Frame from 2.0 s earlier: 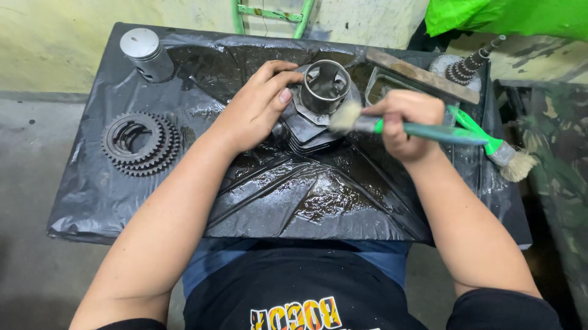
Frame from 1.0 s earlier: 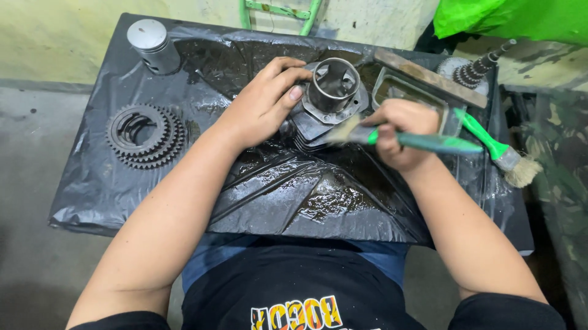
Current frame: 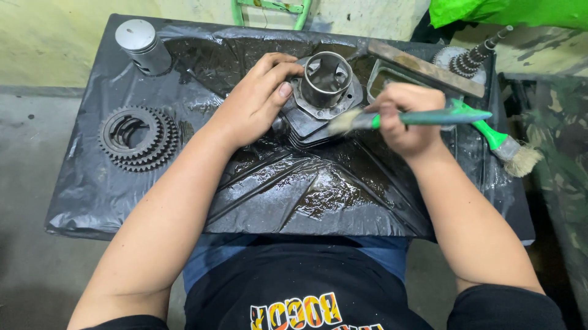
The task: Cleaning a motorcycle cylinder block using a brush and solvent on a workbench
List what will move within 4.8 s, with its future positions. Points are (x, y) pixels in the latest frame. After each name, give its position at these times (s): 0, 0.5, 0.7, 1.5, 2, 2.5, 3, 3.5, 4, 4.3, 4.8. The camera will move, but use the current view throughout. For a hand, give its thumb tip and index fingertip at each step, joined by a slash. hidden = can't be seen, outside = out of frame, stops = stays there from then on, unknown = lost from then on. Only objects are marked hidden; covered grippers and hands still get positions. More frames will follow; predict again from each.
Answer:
green-handled paintbrush: (404, 119) (374, 141) (402, 118) (398, 122) (374, 139) (423, 100) (415, 98) (415, 83) (421, 94) (423, 101) (396, 121)
right hand: (384, 103)/(368, 115) (350, 142)/(337, 132) (379, 104)/(363, 113) (382, 103)/(365, 117) (350, 141)/(333, 130) (408, 79)/(390, 95) (402, 77)/(381, 83) (402, 64)/(395, 54) (416, 75)/(392, 79) (413, 81)/(388, 86) (378, 107)/(357, 110)

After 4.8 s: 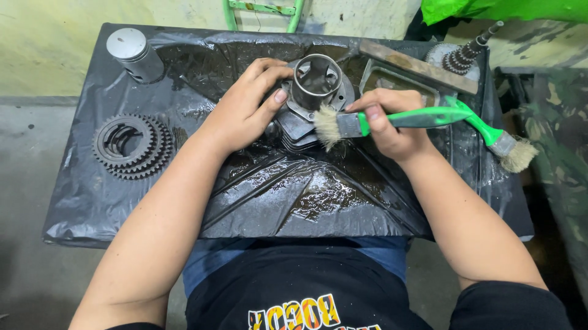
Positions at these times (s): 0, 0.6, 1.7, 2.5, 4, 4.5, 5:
green-handled paintbrush: (388, 121) (368, 134) (423, 92) (408, 94) (412, 85) (393, 87) (398, 108)
finned metal motorcycle cylinder block: (311, 104) (311, 104) (308, 104) (297, 104) stops
left hand: (283, 93)/(293, 74) (283, 93)/(293, 74) (296, 99)/(300, 76) (289, 96)/(271, 94) (319, 109)/(283, 62) (285, 92)/(282, 60) (278, 85)/(280, 67)
right hand: (369, 108)/(349, 112) (343, 128)/(328, 127) (421, 71)/(405, 89) (400, 74)/(391, 96) (411, 64)/(387, 68) (388, 82)/(367, 71) (385, 90)/(362, 107)

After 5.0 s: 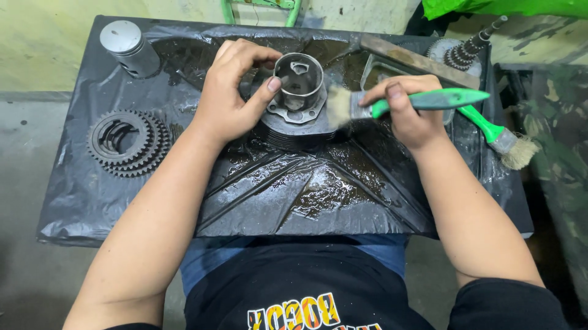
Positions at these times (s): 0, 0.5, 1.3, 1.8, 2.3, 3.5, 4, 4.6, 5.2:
green-handled paintbrush: (401, 104) (393, 113) (406, 104) (404, 109) (407, 109) (393, 113) (394, 102) (393, 93) (395, 92)
right hand: (388, 85)/(364, 103) (368, 101)/(359, 125) (391, 84)/(367, 107) (391, 88)/(367, 110) (393, 90)/(368, 114) (379, 99)/(357, 107) (377, 82)/(357, 102) (379, 71)/(361, 83) (379, 73)/(362, 82)

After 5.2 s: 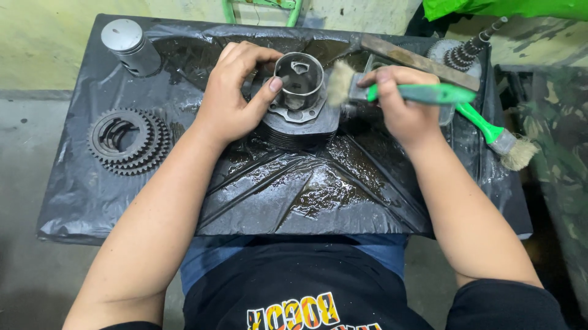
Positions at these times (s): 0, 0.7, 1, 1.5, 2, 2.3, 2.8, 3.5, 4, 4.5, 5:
green-handled paintbrush: (395, 92) (390, 95) (388, 94) (398, 99) (388, 94) (389, 92) (388, 99) (382, 95) (382, 95) (393, 107) (384, 123)
right hand: (379, 74)/(362, 82) (373, 75)/(358, 87) (372, 78)/(355, 84) (384, 76)/(364, 105) (372, 76)/(357, 86) (372, 76)/(359, 84) (373, 82)/(357, 101) (362, 83)/(349, 85) (367, 77)/(351, 87) (376, 87)/(360, 114) (364, 107)/(347, 126)

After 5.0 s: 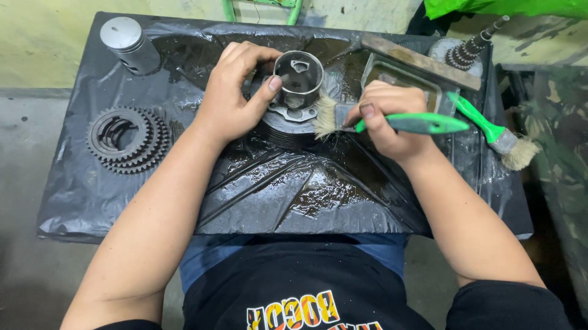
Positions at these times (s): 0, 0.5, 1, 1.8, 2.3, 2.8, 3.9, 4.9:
green-handled paintbrush: (384, 122) (378, 129) (353, 142) (378, 120) (387, 99) (409, 95) (407, 97) (415, 92)
right hand: (364, 105)/(347, 125) (359, 118)/(343, 131) (330, 138)/(318, 142) (361, 111)/(345, 127) (374, 83)/(356, 100) (399, 68)/(378, 103) (395, 70)/(374, 101) (404, 70)/(383, 91)

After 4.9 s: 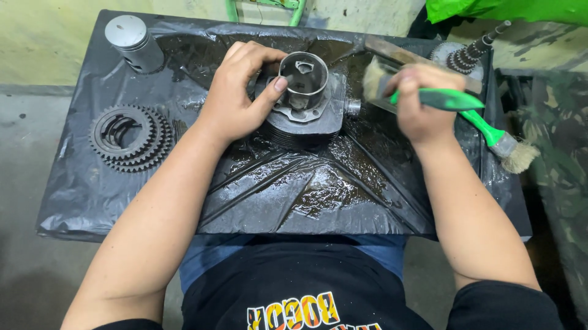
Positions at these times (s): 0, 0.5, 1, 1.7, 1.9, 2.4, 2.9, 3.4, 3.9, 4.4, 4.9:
green-handled paintbrush: (418, 94) (420, 101) (402, 91) (385, 97) (396, 98) (422, 69) (380, 75) (396, 79) (409, 57) (375, 79) (407, 67)
right hand: (408, 73)/(386, 93) (417, 74)/(383, 102) (407, 77)/(380, 80) (392, 89)/(359, 86) (408, 84)/(369, 85) (467, 54)/(422, 55) (420, 74)/(381, 61) (437, 67)/(396, 74) (456, 53)/(422, 56) (406, 76)/(380, 70) (449, 51)/(413, 60)

